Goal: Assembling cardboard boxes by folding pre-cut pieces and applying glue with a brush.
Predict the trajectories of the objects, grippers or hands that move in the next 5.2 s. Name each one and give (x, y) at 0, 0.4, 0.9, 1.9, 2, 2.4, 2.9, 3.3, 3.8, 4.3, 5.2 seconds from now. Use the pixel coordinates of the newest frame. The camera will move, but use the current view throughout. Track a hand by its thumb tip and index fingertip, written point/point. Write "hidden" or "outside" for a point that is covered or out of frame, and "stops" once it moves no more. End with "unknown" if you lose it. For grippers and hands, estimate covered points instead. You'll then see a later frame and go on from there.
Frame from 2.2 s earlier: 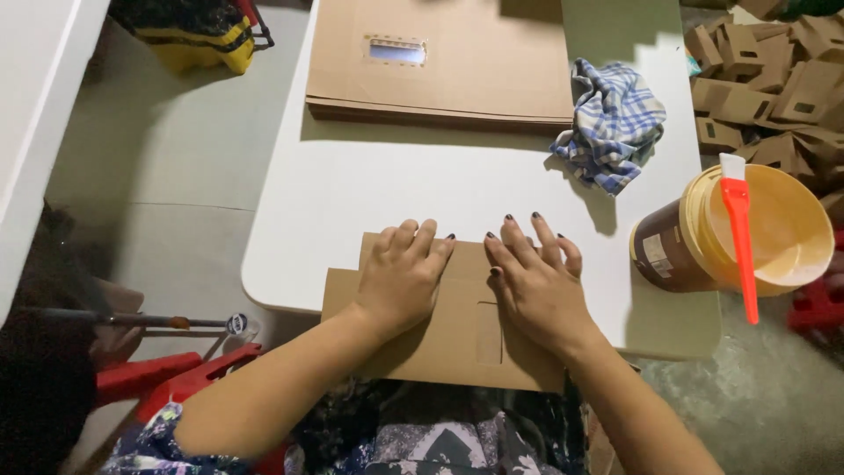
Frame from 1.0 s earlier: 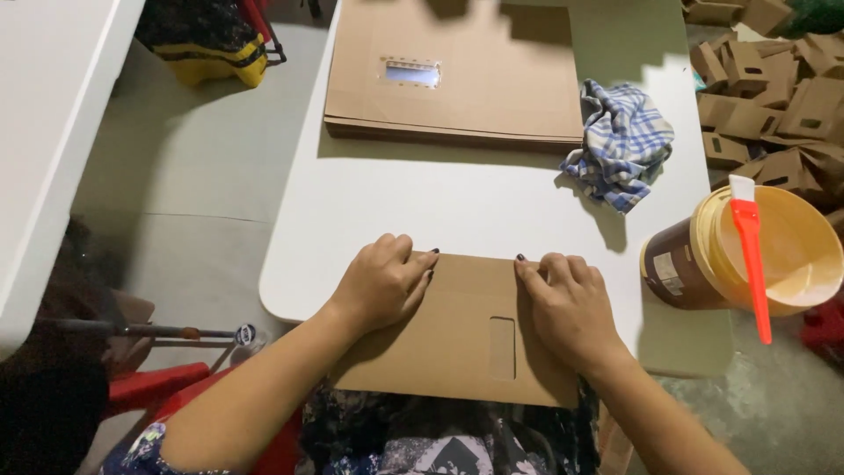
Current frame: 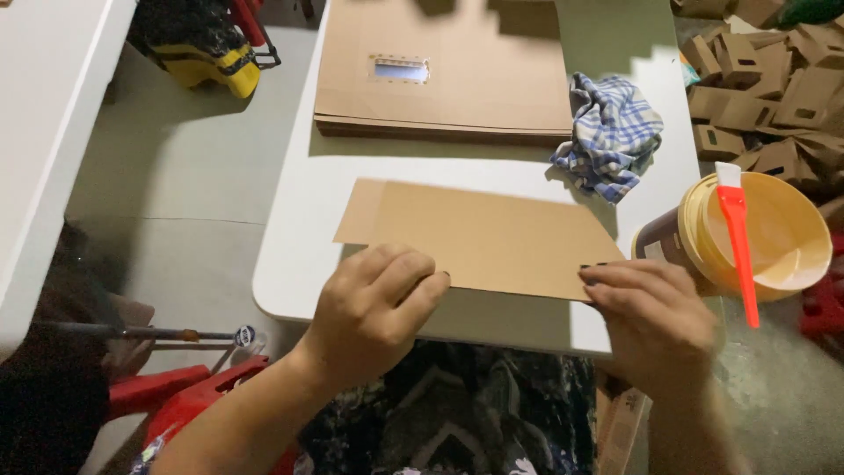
folded cardboard box blank: (477, 240) (466, 253) (464, 258) (463, 261) (464, 261) (462, 255) (461, 273) (458, 287) (474, 314) (532, 306) outside
left hand: (426, 272)/(438, 278) (469, 369)/(468, 311) (396, 343)/(400, 305) (398, 348)/(376, 304) (421, 348)/(393, 294) (450, 360)/(449, 307) (382, 343)/(399, 325) (421, 350)/(432, 339) (359, 305)/(295, 282) (471, 335)/(472, 294) (595, 456)/(617, 440)
right hand: (581, 288)/(588, 294) (474, 361)/(482, 312) (550, 354)/(539, 328) (560, 348)/(545, 335) (557, 336)/(547, 335) (500, 339)/(492, 314) (528, 353)/(542, 332) (512, 345)/(487, 344) (628, 330)/(622, 331) (593, 362)/(582, 342) outside

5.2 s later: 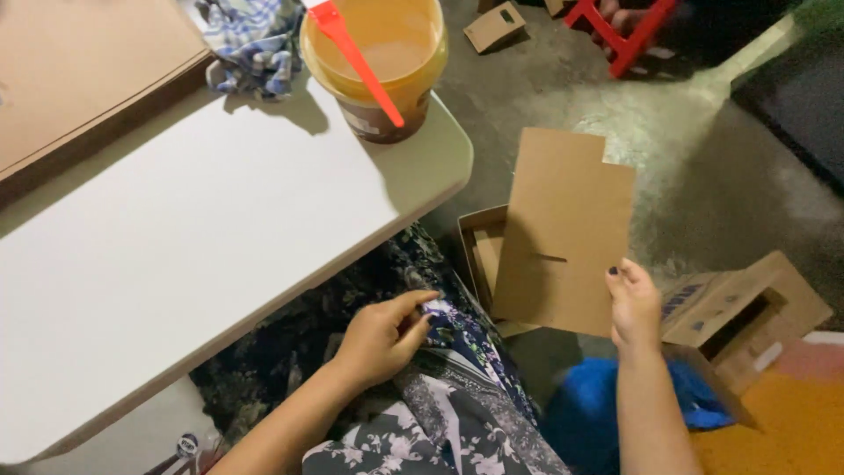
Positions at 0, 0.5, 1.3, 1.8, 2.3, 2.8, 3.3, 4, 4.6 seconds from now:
folded cardboard box blank: (564, 235) (510, 251) hidden hidden hidden hidden hidden hidden hidden
flat cardboard sheet with window: (79, 66) (79, 66) (34, 97) (56, 92) (151, 201) (197, 274) (173, 266) (51, 285) (51, 285)
left hand: (425, 324)/(435, 296) (350, 299)/(355, 299) (115, 179)/(11, 129) (50, 183)/(41, 145) (162, 287)/(154, 259) (208, 364)/(216, 337) (248, 346)/(207, 311) (111, 328)/(67, 283) outside
right hand: (611, 269)/(616, 259) (575, 278)/(583, 272) (218, 251)/(212, 246) (232, 64)/(216, 41) (139, 96)/(115, 63) (128, 141)/(76, 114) (68, 107)/(56, 104) (107, 130)/(63, 111) (161, 69)/(178, 53)

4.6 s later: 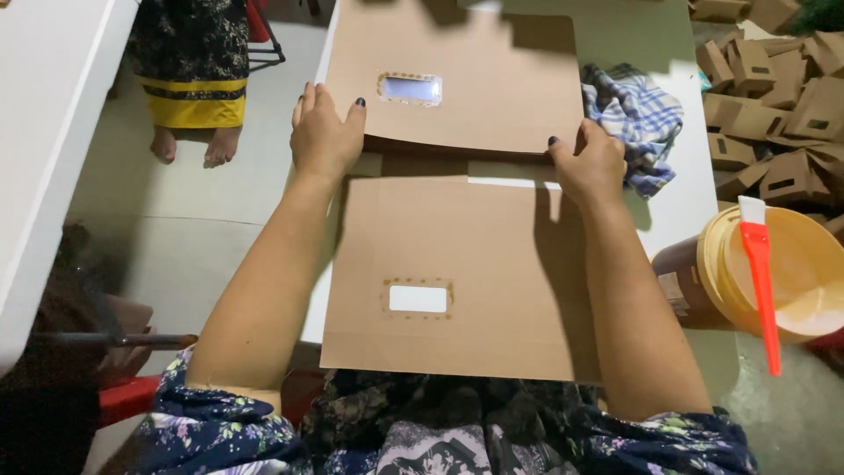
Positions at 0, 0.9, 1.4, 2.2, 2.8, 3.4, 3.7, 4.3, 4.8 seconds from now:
flat cardboard sheet with window: (462, 277) (462, 277) (338, 209) (336, 214) (338, 210) (351, 205) (352, 207) (351, 204) (342, 205)
flat cardboard sheet with window: (462, 79) (476, 262) (481, 274) (473, 281) (475, 280) (487, 283) (486, 283) (481, 285) (474, 275)
left hand: (355, 104)/(319, 88) (341, 324)/(335, 277) (347, 291)/(348, 249) (342, 282)/(353, 245) (344, 283)/(352, 238) (364, 282)/(366, 239) (364, 283)/(366, 237) (364, 283)/(367, 243) (360, 286)/(357, 240)
right hand: (555, 141)/(568, 135) (574, 329)/(555, 310) (577, 372)/(551, 329) (506, 383)/(494, 319) (507, 381)/(490, 320) (439, 349)/(439, 276) (437, 345)/(435, 276) (433, 350)/(431, 281) (440, 380)/(424, 313)

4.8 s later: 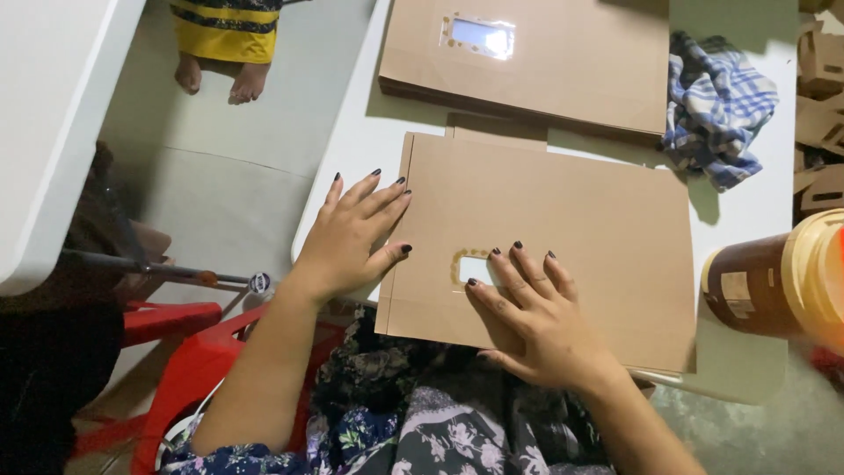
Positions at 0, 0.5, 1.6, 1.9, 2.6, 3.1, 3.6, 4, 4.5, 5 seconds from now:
flat cardboard sheet with window: (406, 158) (407, 153) (408, 151) (388, 282) stops
left hand: (408, 247)/(409, 198) (402, 240)/(407, 203) (404, 242)/(413, 188) (405, 216)/(414, 183) (410, 199)/(411, 158) (408, 197)/(412, 164) (412, 197)/(403, 172) (409, 195)/(408, 165) (407, 197)/(411, 167) (406, 199)/(423, 163)
right hand: (481, 352)/(475, 284) (435, 315)/(440, 240) (415, 276)/(417, 205) (414, 277)/(412, 216) (423, 315)/(412, 265) (424, 318)/(416, 263) (425, 323)/(422, 261) (426, 325)/(422, 261) (425, 328)/(419, 255) (422, 352)/(402, 290)

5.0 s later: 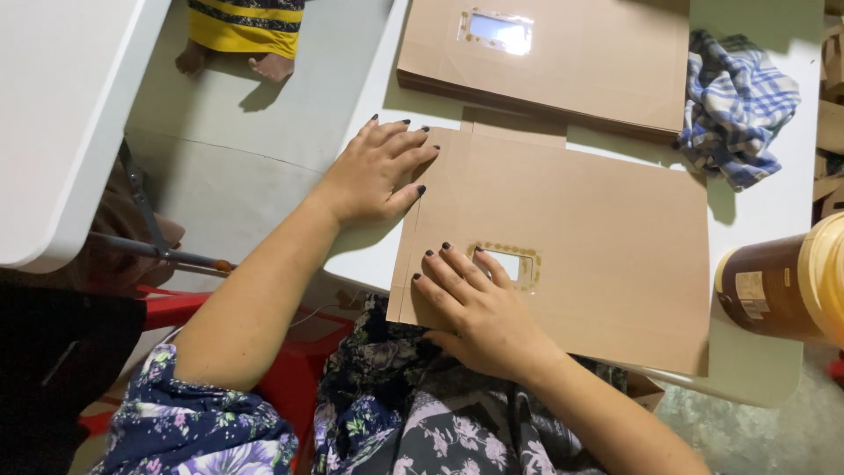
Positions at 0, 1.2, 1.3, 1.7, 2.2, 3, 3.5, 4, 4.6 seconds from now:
flat cardboard sheet with window: (400, 264) (406, 239) (407, 240) (407, 242) (407, 242) (408, 159) stops
left hand: (419, 189)/(436, 154) (419, 187)/(432, 148) (419, 188)/(432, 148) (421, 187)/(432, 147) (420, 185)/(432, 146) (449, 225)/(451, 181) (481, 286)/(468, 237) (478, 290)/(482, 250) (516, 359)/(489, 251)
right hand: (430, 339)/(412, 277) (407, 326)/(399, 302) (410, 325)/(397, 298) (412, 321)/(401, 291) (410, 323)/(402, 289) (502, 325)/(488, 293) (490, 347)/(492, 289) outside outside

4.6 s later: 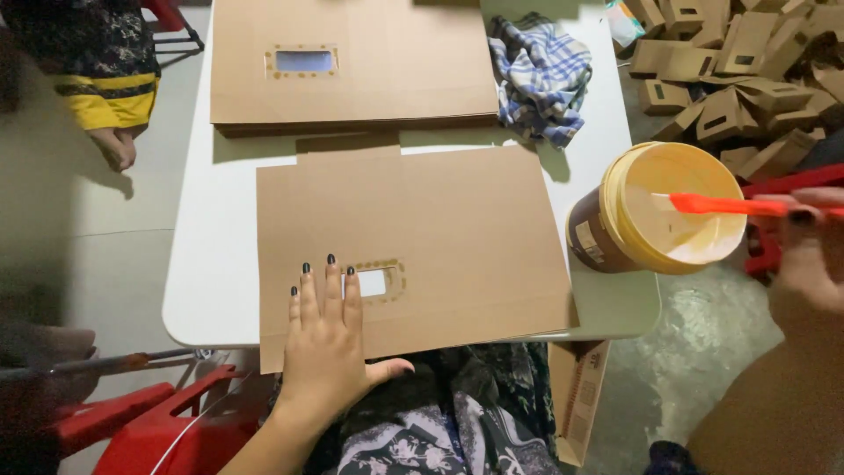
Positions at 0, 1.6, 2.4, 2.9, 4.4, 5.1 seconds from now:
red glue brush: (738, 206) (521, 175) (267, 270) (259, 283) (262, 145) (263, 147)
left hand: (411, 367)/(349, 274) (350, 308)/(350, 271) (361, 309)/(357, 294) (364, 303)/(357, 297) (364, 319)/(367, 271) (370, 259)/(332, 206)
right hand: (803, 210)/(786, 195) (501, 127)/(507, 135) (244, 258)/(243, 236) (234, 268)/(230, 249) (247, 142)/(245, 142) (247, 142)/(250, 138)

